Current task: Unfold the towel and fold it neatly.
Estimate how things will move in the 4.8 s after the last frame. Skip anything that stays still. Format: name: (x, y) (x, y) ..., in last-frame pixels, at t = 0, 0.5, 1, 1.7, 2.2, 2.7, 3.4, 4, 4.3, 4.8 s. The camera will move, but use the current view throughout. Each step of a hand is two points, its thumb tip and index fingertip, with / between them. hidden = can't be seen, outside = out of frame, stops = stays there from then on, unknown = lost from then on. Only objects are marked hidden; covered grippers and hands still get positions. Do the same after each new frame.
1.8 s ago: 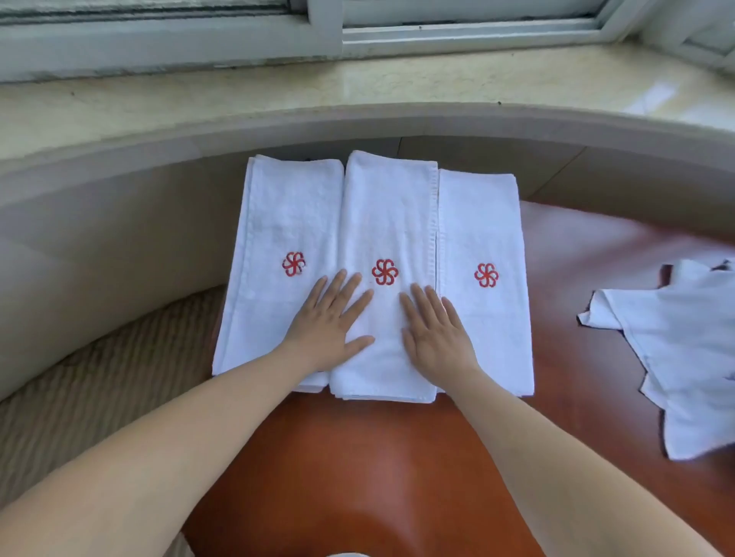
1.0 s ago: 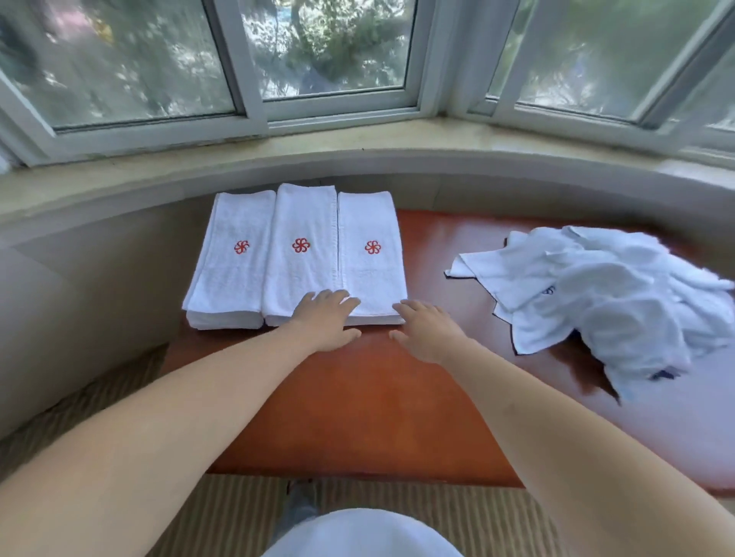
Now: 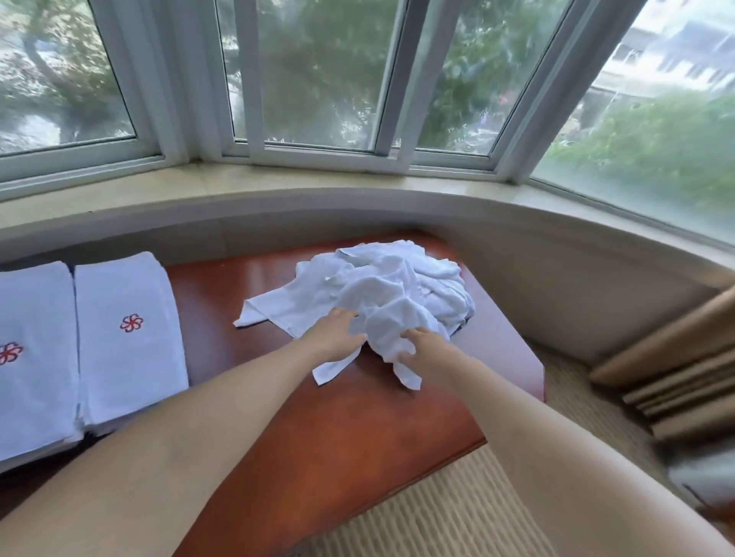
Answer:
white towel with red flower: (385, 308) (388, 299) (390, 307) (390, 273) (389, 280) (363, 375) (338, 389) (343, 375) (351, 389) (348, 365)
left hand: (365, 335)/(354, 313) (377, 317)/(369, 309) (395, 330)/(395, 331) (372, 226)/(369, 237) (372, 222)/(375, 232) (318, 387)/(296, 384) (276, 424)/(259, 441) (303, 426)/(305, 418) (308, 413)/(313, 418) (298, 386)/(305, 372)
right hand: (399, 353)/(403, 331) (408, 323)/(408, 311) (420, 324)/(411, 324) (401, 208)/(406, 217) (414, 223)/(410, 242) (396, 315)/(388, 318) (361, 340)/(357, 334) (383, 334)/(376, 338) (375, 343)/(378, 348) (377, 303)/(375, 310)

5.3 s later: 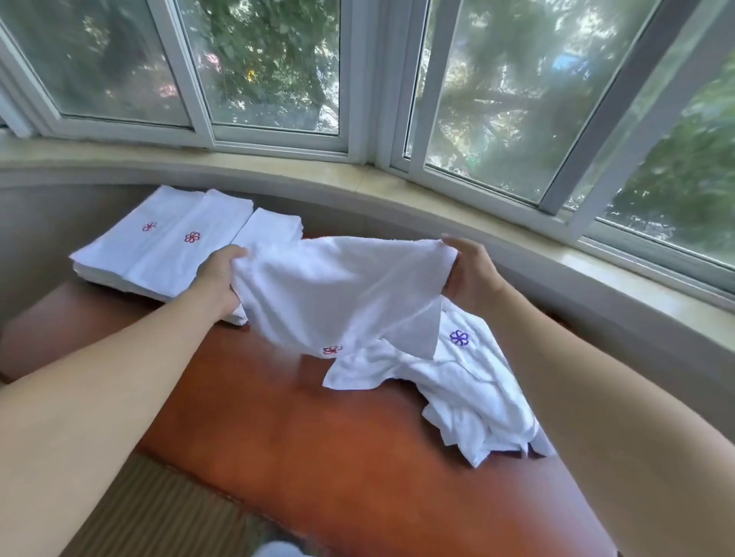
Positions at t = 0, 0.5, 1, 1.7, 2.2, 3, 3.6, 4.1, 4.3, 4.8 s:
white towel with red flower: (342, 293) (340, 307) (332, 306) (323, 329) (330, 348) (290, 380) (295, 381) stops
left hand: (252, 254)/(252, 254) (232, 228)/(230, 222) (221, 239)/(224, 232) (220, 291)/(198, 292) (204, 343)/(194, 350) (223, 406)/(223, 393) (209, 449)/(206, 447) (204, 455)/(199, 454) (206, 466)/(202, 468) (211, 479)/(205, 485)
right hand: (437, 240)/(422, 250) (448, 243)/(452, 235) (420, 280)/(424, 278) (427, 274)/(436, 283) (424, 343)/(419, 334) (359, 415)/(357, 409) (357, 445)/(360, 448) (368, 440)/(369, 445) (371, 443)/(373, 450) (378, 442)/(383, 449)

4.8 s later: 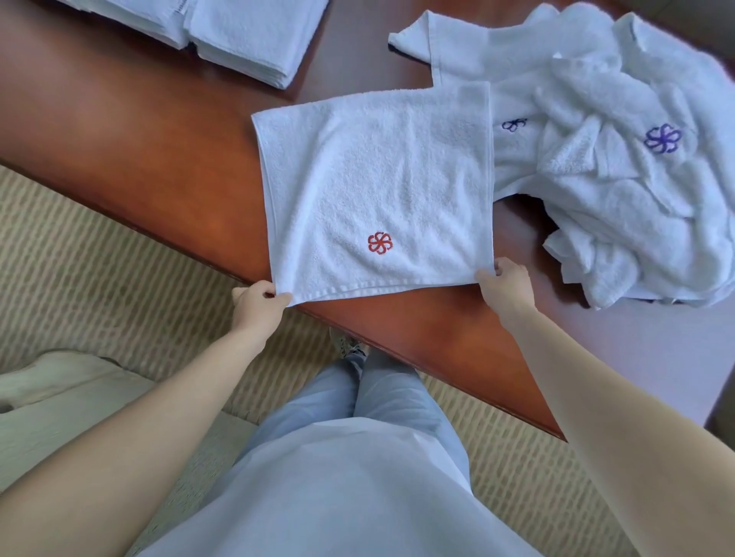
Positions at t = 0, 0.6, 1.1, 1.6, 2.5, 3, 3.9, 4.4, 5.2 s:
white towel with red flower: (379, 193) (380, 193) (380, 167) (381, 198) (392, 196) (383, 241) stops
left hand: (285, 295)/(280, 301) (281, 284)/(279, 286) (245, 222)/(236, 214) (142, 147)/(153, 141) (255, 84)/(249, 87) (260, 244)/(260, 230) (299, 255)/(288, 239) (342, 242)/(345, 207) (384, 228)/(396, 207)
right hand: (485, 275)/(489, 283) (489, 273)/(485, 276) (529, 215)/(530, 193) (679, 147)/(670, 149) (546, 109)/(540, 103) (505, 255)/(502, 256) (451, 267)/(459, 251) (391, 243)/(395, 213) (476, 262)/(472, 238)

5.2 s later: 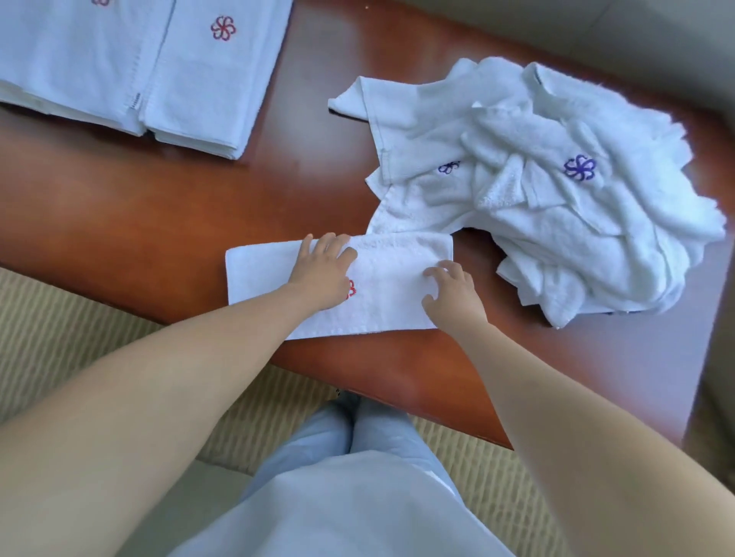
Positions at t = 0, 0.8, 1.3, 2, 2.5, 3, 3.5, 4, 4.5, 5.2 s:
white towel with red flower: (345, 287) (351, 279) (282, 266) outside outside outside outside (200, 10) (213, 31) (213, 31)
left hand: (341, 276)/(351, 254) (432, 244)/(436, 241) (269, 186)/(280, 175) outside outside outside outside outside outside (132, 139)/(154, 116)
right hand: (432, 298)/(427, 274) (438, 295)/(447, 293) (364, 229)/(363, 224) outside/(13, 131) outside outside outside outside (225, 4)/outside (189, 156)/(206, 134)

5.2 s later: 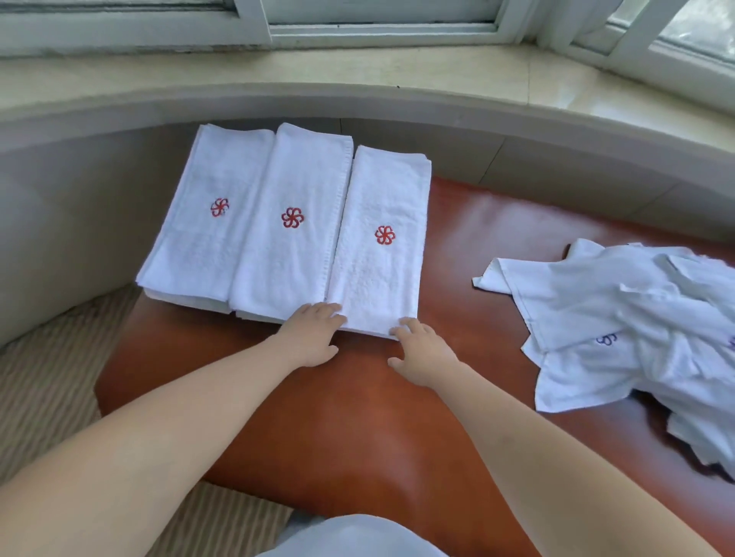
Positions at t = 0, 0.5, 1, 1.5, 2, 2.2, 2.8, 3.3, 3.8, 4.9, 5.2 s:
white towel with purple flower: (701, 327) (701, 327) (701, 327) (701, 327) (701, 327) (686, 334) (655, 330) outside outside outside outside
left hand: (335, 345)/(344, 317) (342, 381)/(347, 337) (423, 505)/(429, 438) (651, 479)/(652, 426) (729, 399)/(717, 362) (718, 358)/(713, 319) (692, 326)/(695, 326) outside outside unknown
right hand: (391, 358)/(393, 331) (410, 394)/(412, 357) (480, 515)/(477, 454) (720, 525)/(705, 470) outside outside outside outside outside unknown

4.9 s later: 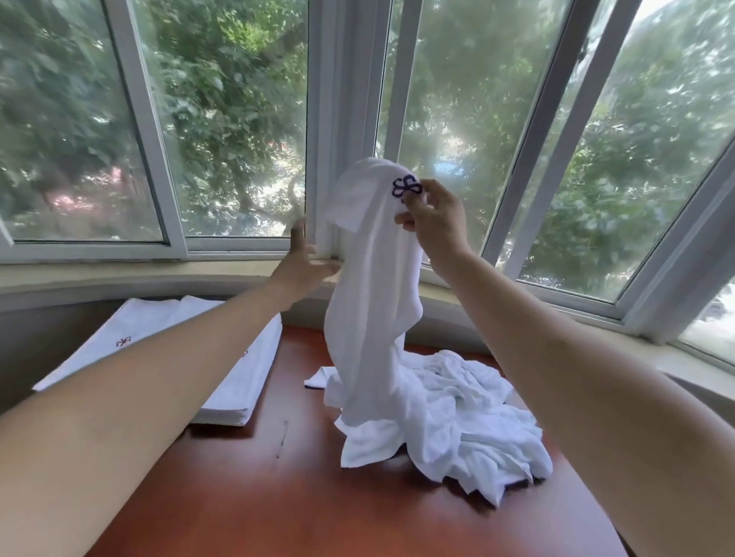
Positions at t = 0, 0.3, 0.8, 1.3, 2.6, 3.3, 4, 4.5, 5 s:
white towel with purple flower: (373, 299) (397, 333) (425, 363) (336, 389) (315, 388) (313, 433) (304, 470) stops
left hand: (345, 265)/(309, 223) (409, 361)/(398, 341) (410, 282)/(407, 296) (341, 337)/(336, 336) (210, 365)/(209, 361) (201, 449)/(201, 449) (225, 488)/(215, 472) (255, 531)/outside outside/(236, 540)
right hand: (411, 197)/(404, 195) (434, 226)/(430, 221) (421, 311)/(424, 346) (371, 361)/(370, 380) (389, 324)/(382, 313) (408, 416)/(401, 415) (360, 461)/(357, 448) (383, 514)/(393, 496) (389, 517)/(397, 506)

